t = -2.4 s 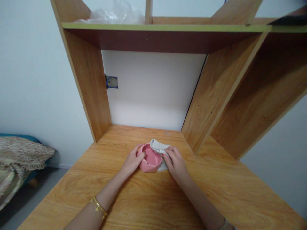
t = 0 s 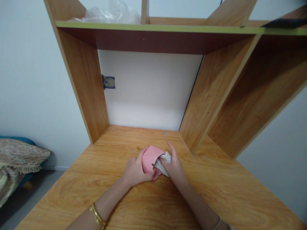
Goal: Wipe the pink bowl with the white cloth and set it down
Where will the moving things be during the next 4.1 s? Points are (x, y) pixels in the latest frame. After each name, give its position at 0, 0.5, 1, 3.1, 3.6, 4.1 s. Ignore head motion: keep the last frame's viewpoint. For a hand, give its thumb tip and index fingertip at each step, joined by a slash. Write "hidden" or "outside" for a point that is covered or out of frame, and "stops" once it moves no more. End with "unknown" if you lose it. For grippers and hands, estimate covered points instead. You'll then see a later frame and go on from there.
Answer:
pink faceted bowl: (152, 160) (151, 160) (154, 154) (153, 153) (153, 161) (151, 158)
white cloth: (163, 164) (161, 165) (163, 163) hidden (164, 173) (162, 171)

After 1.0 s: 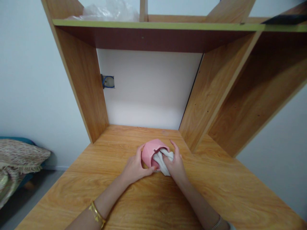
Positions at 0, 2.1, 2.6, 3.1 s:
pink faceted bowl: (153, 153) (153, 152) (153, 160) (151, 157)
white cloth: (163, 162) hidden (164, 171) (162, 170)

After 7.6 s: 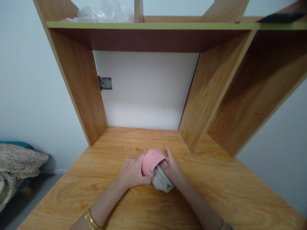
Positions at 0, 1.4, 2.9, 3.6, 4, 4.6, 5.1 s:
pink faceted bowl: (153, 161) (152, 162) (152, 159) (144, 153) (139, 149) (141, 148) (152, 152)
white cloth: (162, 178) (165, 177) (165, 175) (157, 175) (154, 178) (150, 192) (150, 192)
left hand: (153, 175)/(148, 151) (155, 171)/(149, 152) (154, 169)/(148, 153) (135, 149)/(137, 160) (131, 146)/(135, 156) (134, 147)/(134, 157) (151, 158)/(146, 152)
right hand: (160, 160)/(163, 145) (160, 158)/(168, 142) (163, 157)/(169, 141) (158, 158)/(163, 143) (151, 169)/(153, 152) (159, 160)/(159, 165) (161, 156)/(159, 147)

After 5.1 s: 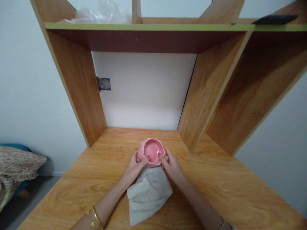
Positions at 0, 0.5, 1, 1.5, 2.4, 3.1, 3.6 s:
pink faceted bowl: (152, 152) (172, 148) (178, 149) stops
white cloth: (149, 194) (149, 194) (149, 194) (149, 193) (151, 172) (154, 167) (140, 165)
left hand: (150, 158)/(146, 153) (148, 159)/(149, 163) (149, 170)/(143, 178) (146, 190)/(143, 190) (143, 156)/(144, 164) (135, 163)/(136, 161) (120, 155)/(117, 151)
right hand: (160, 156)/(158, 147) (182, 151)/(179, 142) (188, 151)/(184, 145) (182, 147)/(180, 141) (158, 172)/(153, 165) (169, 151)/(173, 151) (164, 154)/(169, 157)

